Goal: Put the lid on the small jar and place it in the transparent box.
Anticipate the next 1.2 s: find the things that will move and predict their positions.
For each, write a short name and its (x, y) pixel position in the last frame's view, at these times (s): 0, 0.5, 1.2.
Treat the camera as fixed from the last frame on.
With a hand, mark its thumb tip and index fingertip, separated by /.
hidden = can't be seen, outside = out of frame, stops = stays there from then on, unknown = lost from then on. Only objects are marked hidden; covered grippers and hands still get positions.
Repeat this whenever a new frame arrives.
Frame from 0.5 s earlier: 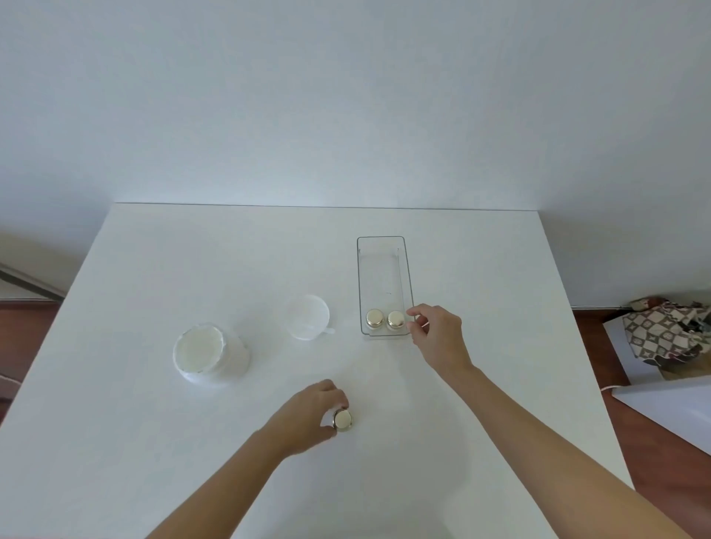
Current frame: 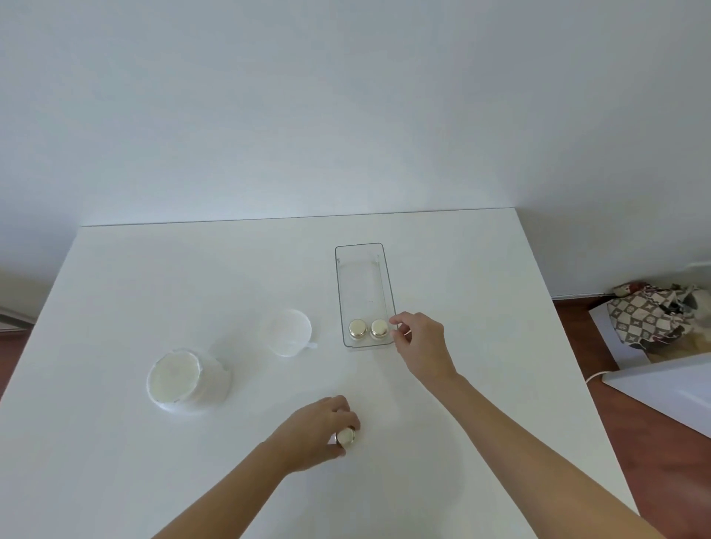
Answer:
small jar with gold lid: (345, 438) (358, 292) (359, 310)
left hand: (344, 445)/(358, 425) (354, 301)/(363, 281) (346, 306)/(368, 287)

